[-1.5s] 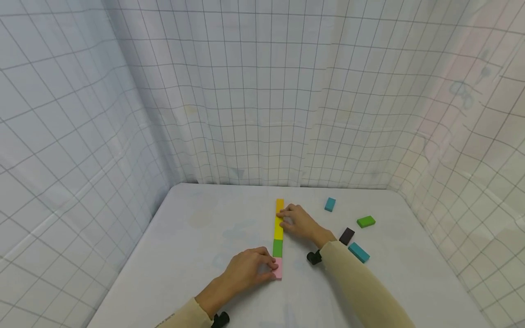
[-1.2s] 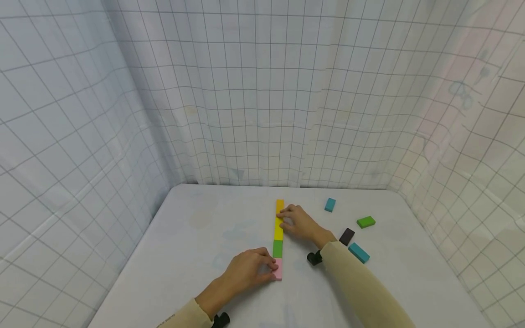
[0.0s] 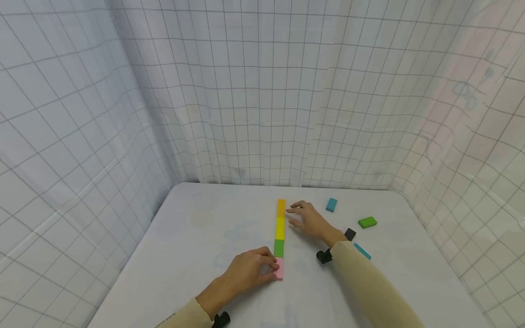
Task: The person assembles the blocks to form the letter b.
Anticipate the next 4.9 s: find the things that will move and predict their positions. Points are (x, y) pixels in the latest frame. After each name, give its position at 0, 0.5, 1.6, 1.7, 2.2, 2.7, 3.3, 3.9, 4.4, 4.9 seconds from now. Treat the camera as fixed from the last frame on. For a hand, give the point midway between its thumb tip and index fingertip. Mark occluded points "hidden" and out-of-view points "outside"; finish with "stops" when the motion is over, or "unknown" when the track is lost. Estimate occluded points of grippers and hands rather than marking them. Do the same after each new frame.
right hand: (280, 216) (289, 215) (312, 204) (314, 204) (316, 204) (317, 203) (317, 205) (315, 210) stops

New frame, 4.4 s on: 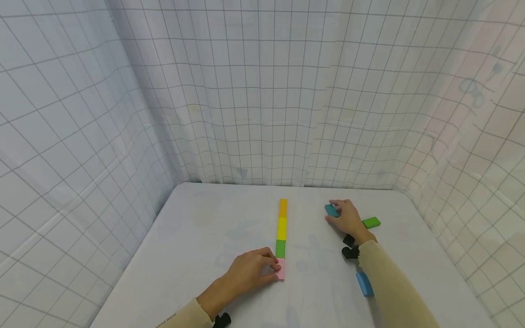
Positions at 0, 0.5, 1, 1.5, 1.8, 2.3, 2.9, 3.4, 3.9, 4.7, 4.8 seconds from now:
teal block: (332, 210) (330, 211) (330, 211) (328, 211) (325, 212) (320, 216) (310, 223) (303, 228) (298, 231) stops
right hand: (320, 209) (321, 210) (321, 210) (319, 210) (317, 211) (311, 216) (301, 223) (294, 227) (289, 229) stops

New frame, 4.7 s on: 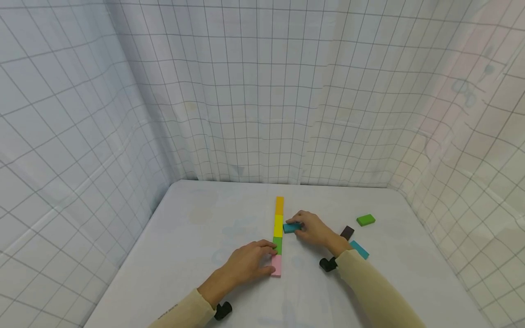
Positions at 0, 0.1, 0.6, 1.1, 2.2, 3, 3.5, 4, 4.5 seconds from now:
right hand: (282, 227) (282, 227) (282, 227) (281, 227) (287, 225) (308, 226) (324, 230) (332, 234) (331, 234)

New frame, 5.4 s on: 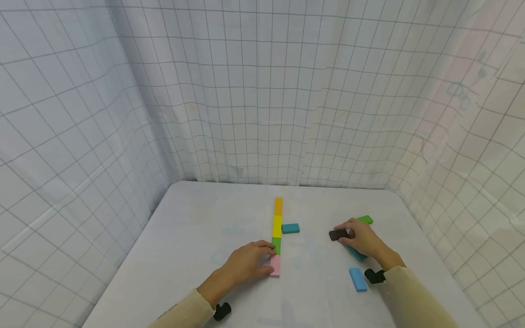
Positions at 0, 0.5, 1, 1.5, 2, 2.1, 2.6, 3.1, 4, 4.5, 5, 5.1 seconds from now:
dark brown block: (339, 234) (338, 234) (337, 234) (332, 234) (325, 231) (323, 231) (318, 231) (313, 231) stops
right hand: (328, 235) (327, 235) (325, 235) (323, 234) (315, 232) (314, 232) (307, 232) (303, 232) stops

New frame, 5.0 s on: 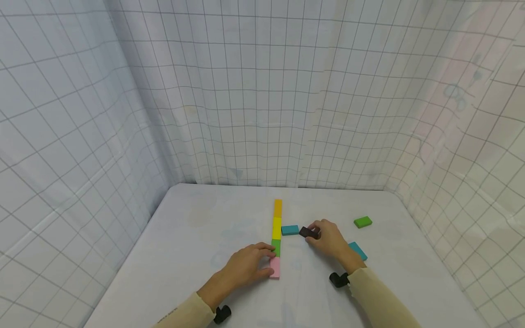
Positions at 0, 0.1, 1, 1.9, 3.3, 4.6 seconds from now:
right hand: (299, 235) (299, 235) (300, 234) (305, 235) (321, 235) (341, 261)

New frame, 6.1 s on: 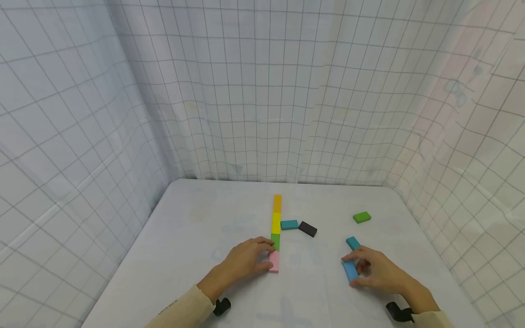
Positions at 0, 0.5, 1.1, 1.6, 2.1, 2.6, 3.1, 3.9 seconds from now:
light blue block: (350, 271) (342, 267) (334, 261) (329, 256) (323, 251) (322, 251) stops
right hand: (337, 271) (331, 268) (323, 262) (319, 257) (313, 251) stops

